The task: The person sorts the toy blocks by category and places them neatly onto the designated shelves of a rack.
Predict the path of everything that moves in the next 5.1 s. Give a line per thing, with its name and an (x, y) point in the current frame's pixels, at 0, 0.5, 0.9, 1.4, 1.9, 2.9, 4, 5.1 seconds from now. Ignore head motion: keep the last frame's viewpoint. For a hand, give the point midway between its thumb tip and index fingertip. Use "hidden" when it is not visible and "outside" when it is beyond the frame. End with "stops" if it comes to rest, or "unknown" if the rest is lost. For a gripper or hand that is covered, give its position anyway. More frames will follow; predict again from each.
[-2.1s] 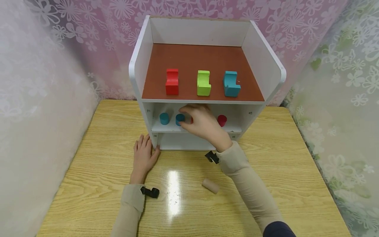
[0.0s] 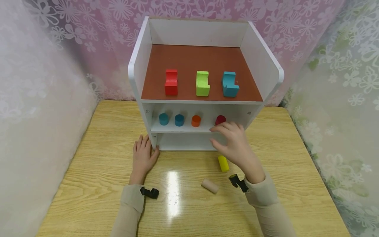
yellow cylinder block: (223, 164) (223, 164) (223, 164) (223, 164) (223, 163) (220, 160) (210, 144) (207, 139)
right hand: (215, 137) (222, 148) (226, 154) (227, 156) (225, 157) (223, 155) (214, 141) (211, 138)

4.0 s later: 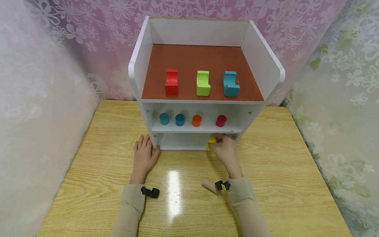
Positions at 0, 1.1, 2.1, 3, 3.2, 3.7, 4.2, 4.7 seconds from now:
right hand: (215, 141) (211, 138) (213, 139) (212, 159) (211, 168) (209, 181) stops

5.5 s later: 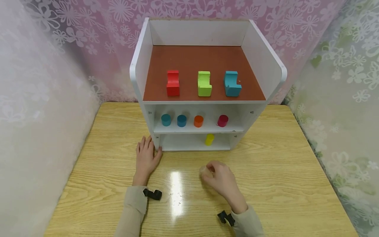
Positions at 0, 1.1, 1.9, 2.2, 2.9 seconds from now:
plain wooden cylinder block: (205, 173) (197, 151) (186, 141) (185, 140) (182, 140)
right hand: (209, 172) (200, 150) (189, 141) (188, 140) (186, 139)

